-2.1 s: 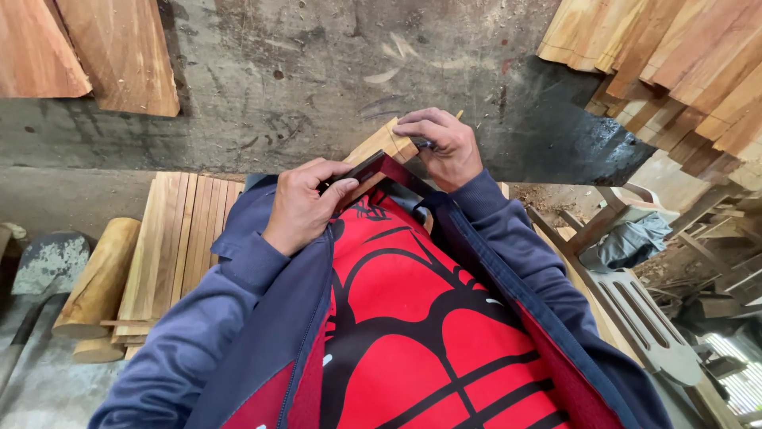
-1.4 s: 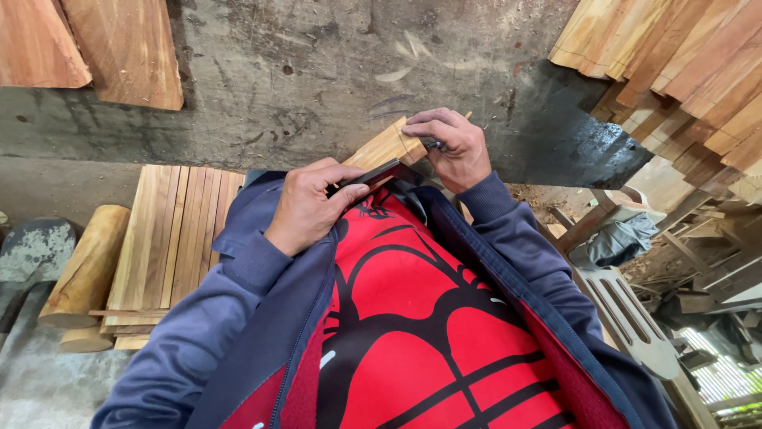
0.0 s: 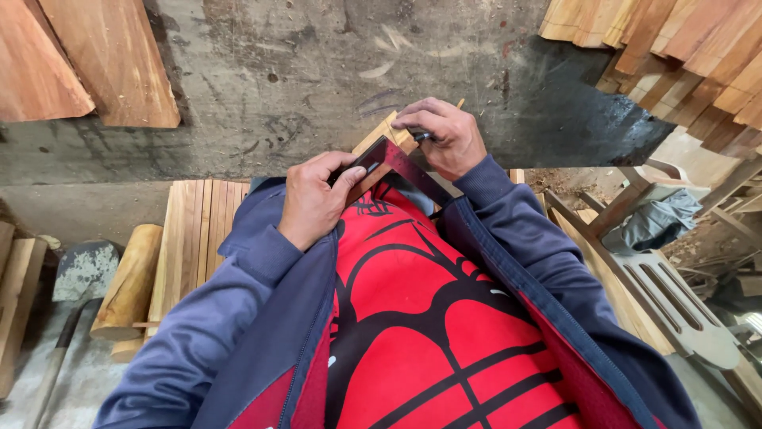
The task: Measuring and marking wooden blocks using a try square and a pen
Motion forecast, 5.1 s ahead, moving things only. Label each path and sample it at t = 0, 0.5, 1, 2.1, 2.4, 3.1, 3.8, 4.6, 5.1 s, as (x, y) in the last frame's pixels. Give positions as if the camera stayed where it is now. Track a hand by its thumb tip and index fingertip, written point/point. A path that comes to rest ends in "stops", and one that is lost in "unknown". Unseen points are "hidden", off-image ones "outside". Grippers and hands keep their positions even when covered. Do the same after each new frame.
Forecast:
metal try square with black handle: (408, 169) (409, 169) (410, 170) (360, 123) (358, 119) (366, 123) (361, 125) (378, 132) (347, 168)
ballpoint pen: (421, 136) (421, 136) (422, 135) (382, 112) (385, 109) (389, 106) (395, 132) (447, 154) (538, 163)
smooth brown wooden block: (381, 145) (381, 144) (381, 144) (343, 138) stops
left hand: (361, 167)/(360, 163) (362, 167)/(361, 162) (363, 167)/(362, 163) (308, 126)/(306, 116) (307, 125)/(308, 115) (312, 126)/(310, 116) (313, 129)/(309, 125) (312, 128)/(309, 123) (259, 153)/(264, 140)
right hand: (414, 129)/(397, 129) (412, 128)/(398, 128) (411, 129)/(399, 130) (369, 103)/(366, 94) (367, 101)/(367, 96) (366, 99)/(365, 89) (373, 129)/(367, 119) (429, 147)/(428, 146) (532, 143)/(510, 165)

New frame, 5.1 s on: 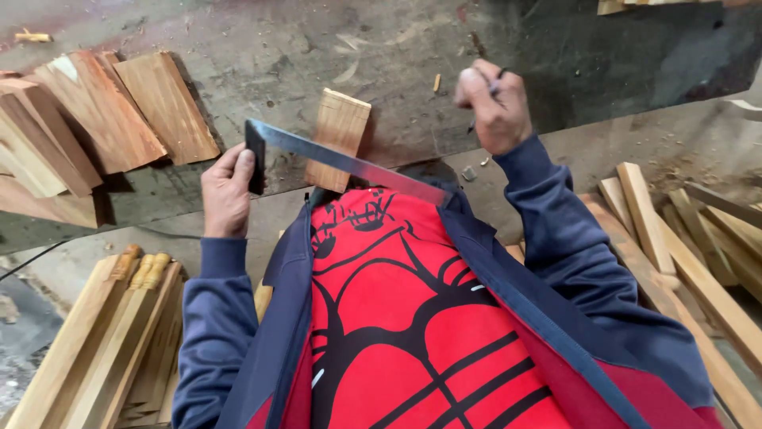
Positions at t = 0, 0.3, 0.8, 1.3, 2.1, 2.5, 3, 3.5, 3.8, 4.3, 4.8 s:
metal try square with black handle: (333, 158) (394, 178) (393, 150) (382, 136) (387, 133) (387, 134) (385, 133) (385, 134) (384, 133) (346, 126) (334, 123)
ballpoint pen: (488, 93) (452, 185) (481, 178) (389, 182) (376, 176) (376, 176) (375, 175) (375, 176) (375, 168) (349, 112) (333, 110)
left hand: (250, 153)/(257, 145) (329, 182)/(333, 175) (299, 140)/(301, 134) (304, 141)/(305, 137) (312, 139)/(310, 136) (313, 139)/(312, 135) (313, 139)/(313, 135) (315, 143)/(312, 137) (314, 141)/(311, 138) (309, 143)/(306, 139) (301, 142)/(301, 136)
right hand: (467, 72)/(462, 105) (439, 195)/(439, 207) (468, 182)/(471, 189) (372, 179)/(379, 159) (361, 160)/(373, 144) (361, 159)/(373, 145) (360, 159)/(371, 145) (358, 159)/(371, 145) (365, 159)/(366, 145) (342, 115)/(339, 104) (318, 109)/(323, 105)

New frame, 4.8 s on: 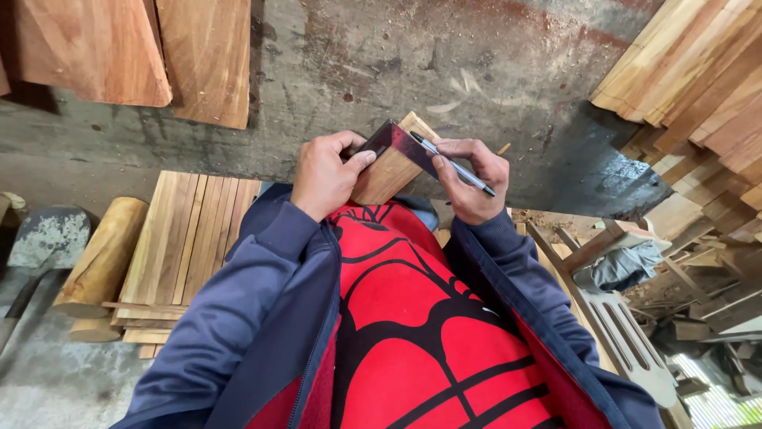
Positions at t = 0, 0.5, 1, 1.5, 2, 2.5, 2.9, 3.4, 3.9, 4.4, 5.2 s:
metal try square with black handle: (419, 155) (418, 150) (430, 161) (443, 172) (536, 124) (570, 161) (555, 220) (595, 242) (631, 243) (700, 243) (605, 174)
ballpoint pen: (454, 164) (450, 168) (490, 191) (517, 207) (519, 181) (549, 203) (547, 253) (621, 260) (631, 276) (665, 253) (636, 227)
smooth brown wooden block: (394, 164) (396, 163) (398, 164) (393, 163) (443, 181) (670, 105) (632, 30) (604, 49) stops
rough pale yellow wooden block: hidden hidden hidden hidden hidden outside outside outside outside (389, 140) (417, 158)
left hand: (369, 154)/(370, 147) (372, 156)/(369, 150) (371, 153)/(369, 149) (369, 154)/(365, 147) (457, 222)/(433, 166) (659, 122)/(688, 61) (621, 47)/outside outside outside (342, 148)/(329, 139) (394, 178)/(379, 183)
right hand: (434, 153)/(441, 151) (434, 160)/(437, 158) (474, 183)/(476, 182) (499, 187)/(504, 196) (529, 173)/(528, 169) (549, 201)/(573, 185) (541, 251)/(554, 239) (610, 255)/(602, 216) (646, 264)/(632, 226) (670, 252)/(662, 204) (618, 211)/(609, 202)

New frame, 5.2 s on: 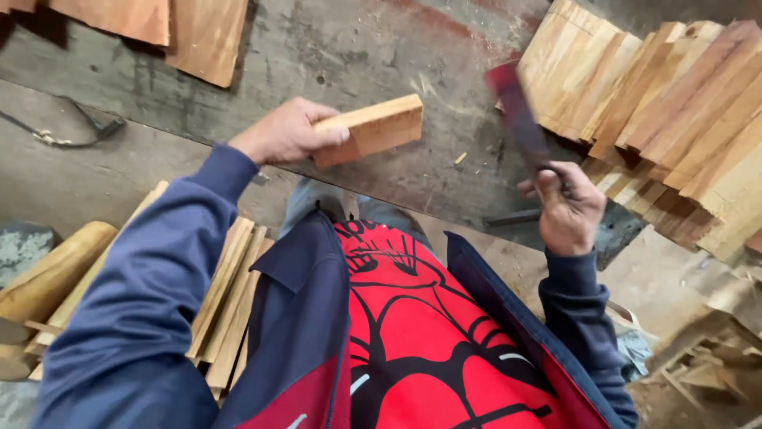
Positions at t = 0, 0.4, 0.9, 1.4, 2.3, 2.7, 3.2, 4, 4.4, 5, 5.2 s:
metal try square with black handle: (530, 137) (433, 154) (381, 129) (376, 125) (380, 125) (388, 121) (476, 158) (472, 166) (469, 169) (480, 159) (483, 156)
ballpoint pen: (564, 188) (471, 162) (427, 129) (426, 123) (424, 121) (434, 122) (494, 190) (487, 193) (489, 200) (500, 194) (504, 191)
rough pale yellow wooden block: (369, 130) (343, 102) (343, 102) (343, 102) (343, 102) (343, 102) (471, 52) (562, 90) stops
wooden block with dark streaks: outside outside outside outside outside outside outside outside outside outside (338, 6)
left hand: (344, 136)/(332, 144) (278, 79)/(276, 71) (314, 130)/(323, 141) (314, 127)/(319, 139) (315, 126)/(317, 140) (324, 128)/(315, 136) (506, 103)/(462, 28) (589, 71)/outside outside outside (333, 21)/outside
right hand: (544, 170)/(539, 169) (458, 158)/(469, 176) (410, 127)/(406, 124) (413, 123)/(403, 121) (412, 123)/(405, 119) (429, 125)/(426, 126) (499, 193)/(494, 184) (488, 183)/(487, 183) (490, 192)/(485, 185) (498, 187)/(495, 181) (500, 180)/(493, 185)

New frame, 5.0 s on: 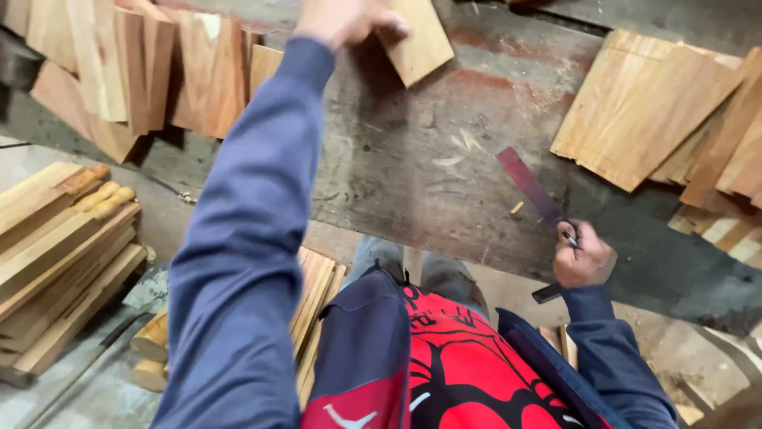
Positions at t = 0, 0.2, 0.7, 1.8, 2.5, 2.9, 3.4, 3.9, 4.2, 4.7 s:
metal try square with black handle: (543, 200) (543, 199) (455, 192) (402, 167) (407, 167) (497, 120) (485, 198) (404, 183) stops
ballpoint pen: (570, 238) (572, 237) (501, 194) (452, 158) (446, 159) (532, 151) (533, 215) (453, 197) (450, 194) (452, 191)
wooden block with dark streaks: (414, 36) (367, 84) (368, 151) (368, 151) (368, 151) (367, 148) (381, 149) (385, 144) stops
left hand: (379, 38)/(394, 33) (365, 97)/(326, 52) (314, 193)/(319, 181) (342, 176)/(352, 189) (343, 174)/(351, 189) (379, 152)/(331, 168) (386, 184)/(392, 143) (354, 172)/(362, 182) (351, 169)/(357, 178) (352, 166)/(357, 176)
right hand: (567, 230)/(564, 224) (565, 225)/(558, 231) (487, 193)/(497, 201) (440, 160)/(435, 161) (434, 159)/(432, 158) (507, 134)/(514, 159) (512, 205)/(525, 233) (445, 189)/(453, 196) (439, 187)/(438, 187) (439, 187)/(442, 188)

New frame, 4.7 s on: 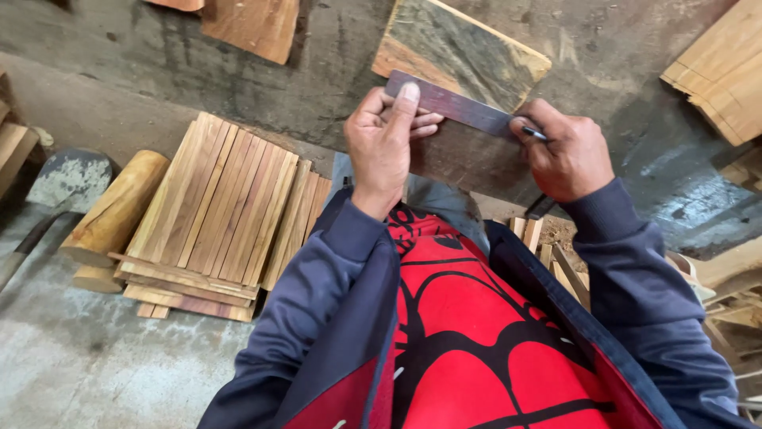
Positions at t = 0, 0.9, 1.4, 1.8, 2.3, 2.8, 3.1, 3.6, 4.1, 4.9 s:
metal try square with black handle: (479, 114) (504, 117) (514, 111) (504, 111) (493, 113) (494, 109) (507, 105) (516, 106) (490, 105) (487, 105)
ballpoint pen: (535, 133) (609, 132) (616, 73) (606, 80) (620, 82) (616, 74) (611, 80) (622, 86) (593, 101) (588, 104)
left hand: (410, 90)/(414, 105) (422, 84)/(419, 103) (416, 82)/(413, 97) (417, 80)/(413, 103) (409, 78)/(408, 99) (414, 85)/(414, 94) (416, 77)/(415, 94) stops
right hand: (518, 125)/(520, 127) (599, 117)/(568, 134) (575, 106)/(558, 109) (566, 112)/(556, 121) (569, 114)/(563, 125) (568, 102)/(553, 113) (578, 103)/(564, 115) (600, 101)/(579, 113) (538, 92)/(551, 92) (531, 93)/(543, 97)

